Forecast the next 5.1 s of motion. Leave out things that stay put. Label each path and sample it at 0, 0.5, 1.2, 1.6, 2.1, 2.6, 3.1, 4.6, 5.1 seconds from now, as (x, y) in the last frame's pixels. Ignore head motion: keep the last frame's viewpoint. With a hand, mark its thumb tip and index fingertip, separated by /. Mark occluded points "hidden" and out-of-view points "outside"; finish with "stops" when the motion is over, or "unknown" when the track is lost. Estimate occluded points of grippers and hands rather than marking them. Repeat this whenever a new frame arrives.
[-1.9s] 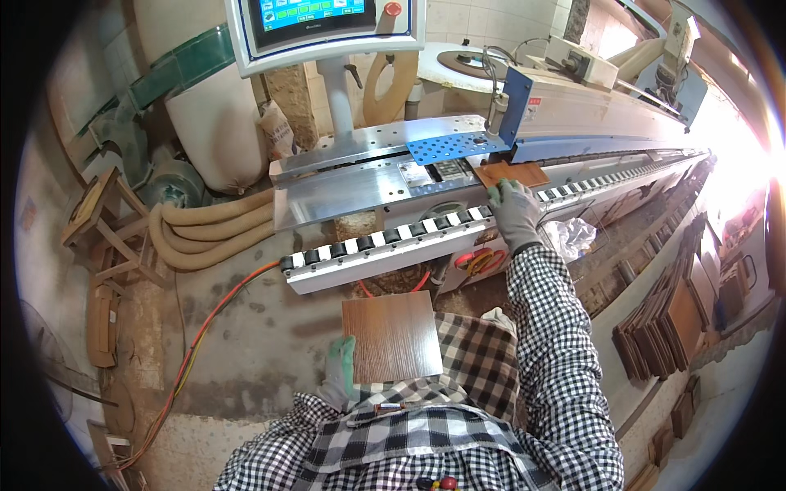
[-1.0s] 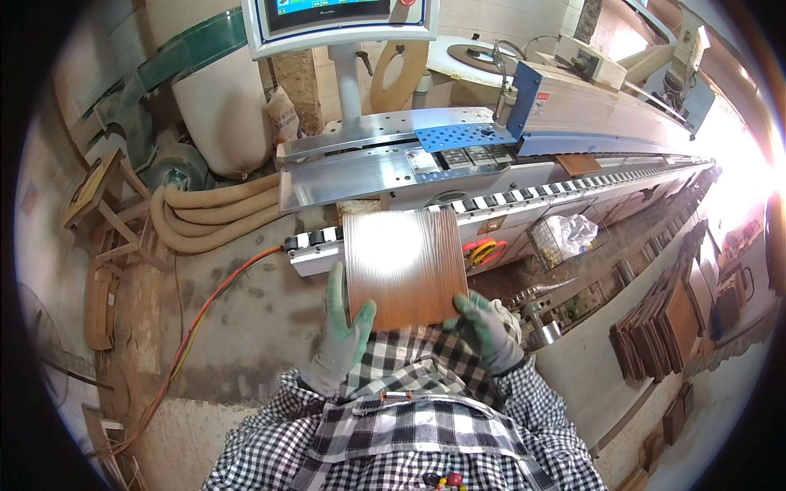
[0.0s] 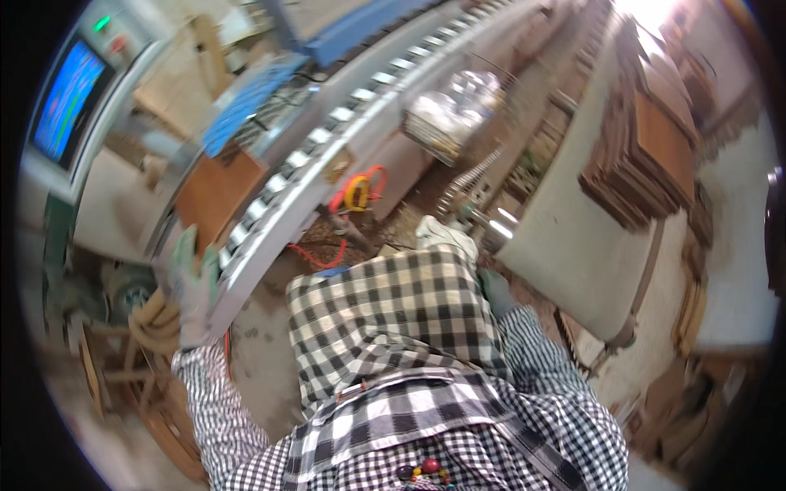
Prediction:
brown wooden panel: (219, 194) (217, 189) (218, 186) (219, 185) (225, 194) (228, 177) (295, 115) outside outside
stack of brown wooden panels: (648, 153) (648, 153) (648, 153) (648, 153) (648, 153) (648, 153) (648, 153) (529, 195) (300, 306)
left hand: (209, 250)/(193, 229) (189, 259)/(181, 240) (188, 260)/(180, 241) (191, 258)/(183, 238) (199, 265)/(190, 244) (233, 236)/(220, 212) (293, 152)/(277, 135) (473, 214)/(492, 191) (291, 341)/(298, 319)
right hand: (478, 274)/(475, 278) (468, 264)/(468, 268) (461, 259)/(461, 262) (460, 260)/(460, 261) (463, 270)/(463, 269) (504, 294)/(499, 293) (519, 300)/(510, 293) (595, 228)/(592, 205) (353, 305)/(348, 273)

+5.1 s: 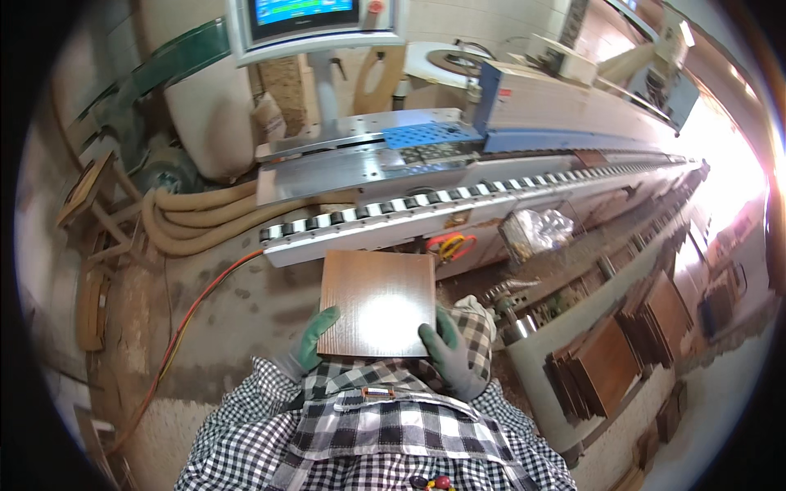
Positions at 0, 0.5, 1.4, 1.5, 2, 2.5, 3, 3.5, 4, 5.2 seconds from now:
stack of brown wooden panels: (377, 303) (359, 309) (367, 314) (369, 314) (364, 313) (358, 312) (355, 310) (361, 312) (365, 311) (356, 313)
brown wooden panel: hidden hidden (337, 152) (334, 152) (344, 145) (416, 148) (489, 143) stops
brown wooden panel: hidden hidden hidden hidden hidden hidden hidden (347, 296) (339, 183) (349, 148)
left hand: (336, 323)/(348, 311) (311, 322)/(326, 314) (327, 330)/(329, 309) (326, 340)/(331, 320) (322, 334)/(329, 318) (318, 326)/(322, 311) (307, 315)/(327, 310) (335, 353)/(329, 321) (333, 343)/(336, 323) (328, 345)/(329, 327)
right hand: (423, 329)/(425, 304) (411, 336)/(407, 329) (435, 182)/(435, 185) (430, 176)/(430, 177) (366, 204)/(368, 185) (437, 186)/(447, 180) (427, 309)/(426, 303) (441, 332)/(428, 328) (455, 216)/(446, 214) (349, 201)/(355, 193)

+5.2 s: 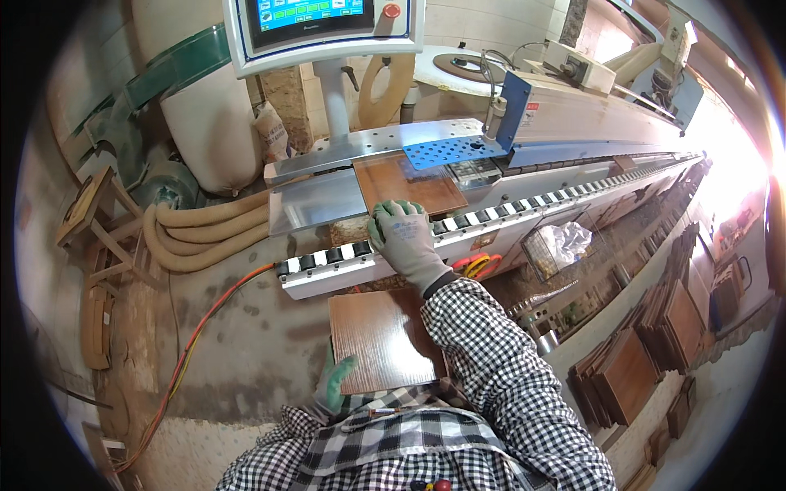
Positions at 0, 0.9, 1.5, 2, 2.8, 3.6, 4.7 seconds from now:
brown wooden panel: (408, 185) (461, 182) (519, 184) (596, 177) (596, 177) (596, 177) hidden
brown wooden panel: hidden hidden hidden hidden (429, 236) (400, 187) (419, 185)
left hand: (355, 375)/(355, 356) (344, 365)/(341, 345) (343, 361)/(348, 345) (337, 355)/(348, 339) (352, 353)/(337, 331) (348, 362)/(342, 337) (346, 356)/(344, 339)
right hand: (373, 225)/(379, 215) (417, 212)/(422, 201) (488, 194)/(497, 192) (448, 364)/(442, 359) (495, 249)/(480, 251) (369, 232)/(373, 214) (378, 223)/(381, 210)

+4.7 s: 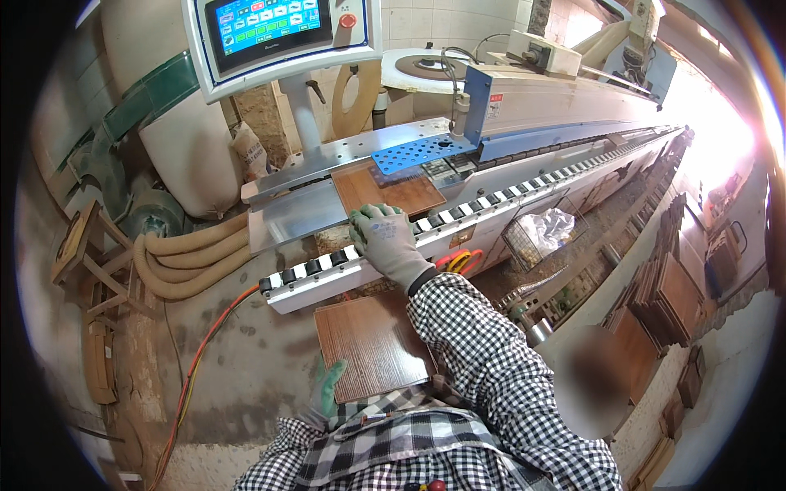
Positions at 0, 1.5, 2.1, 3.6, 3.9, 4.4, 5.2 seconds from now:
brown wooden panel: (387, 190) (522, 164) (522, 164) hidden hidden hidden hidden
brown wooden panel: hidden (373, 347) (377, 254) (357, 196) (380, 190) (437, 182) (566, 149)
right hand: (354, 232)/(356, 219) (436, 357)/(432, 353) (461, 247)/(448, 250) (337, 236)/(343, 227) (359, 229)/(363, 218) (416, 207)/(423, 197) (432, 354)/(428, 354)

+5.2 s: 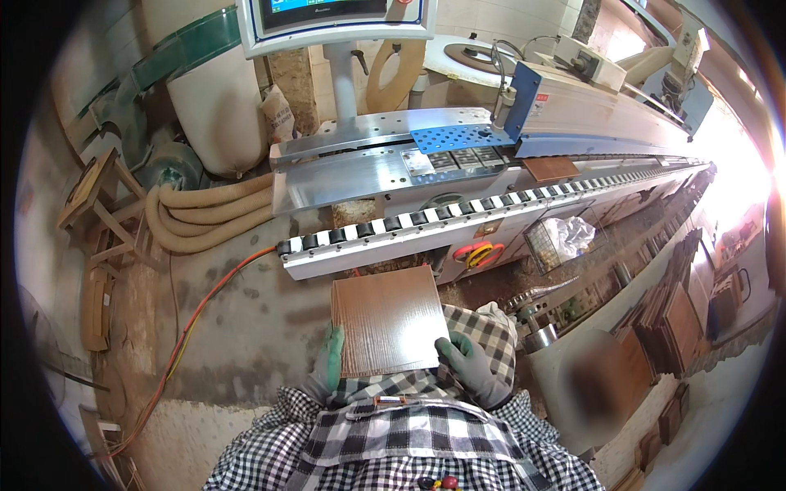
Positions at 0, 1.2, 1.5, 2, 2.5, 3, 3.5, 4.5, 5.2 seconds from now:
brown wooden panel: (392, 319) (353, 168) (368, 162) (400, 163) (455, 158) (504, 165) (598, 156) stops
brown wooden panel: hidden hidden hidden hidden hidden hidden hidden (432, 298) (388, 169)
right hand: (441, 342)/(436, 341) (435, 189)/(437, 180) (353, 209)/(360, 196) (352, 209)/(359, 193) (395, 202)/(405, 187) (444, 193)/(456, 175) (489, 207)/(495, 206) (502, 306)/(485, 301) (446, 188)/(445, 180)

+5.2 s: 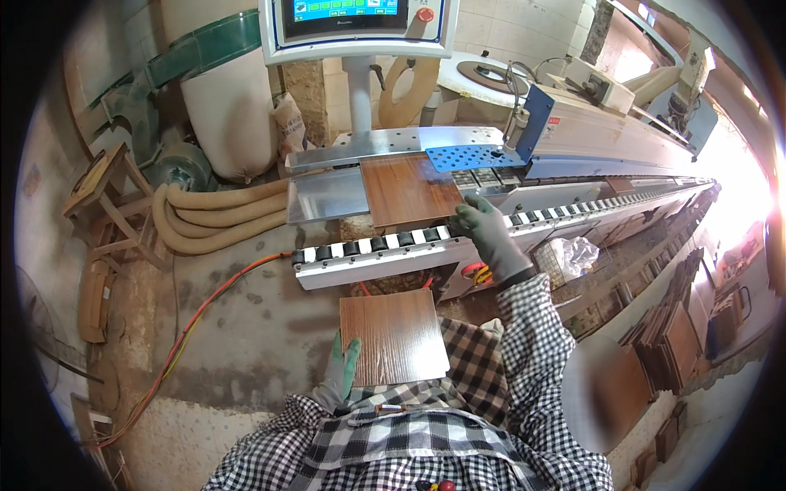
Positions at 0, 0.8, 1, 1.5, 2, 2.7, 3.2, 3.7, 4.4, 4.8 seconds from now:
brown wooden panel: (411, 189) (422, 186) (428, 187) (459, 188) (507, 191) (596, 188) (596, 188) (596, 188) (596, 188) hidden
brown wooden panel: hidden hidden hidden hidden hidden (393, 336) (444, 330) (412, 194) stops
right hand: (458, 207)/(457, 199) (370, 224)/(376, 210) (372, 223)/(378, 210) (400, 220)/(406, 205) (468, 208)/(477, 199) (442, 356)/(439, 351) (494, 343)/(489, 334) (459, 204)/(455, 207) (365, 224)/(379, 213) (363, 226)/(378, 216)

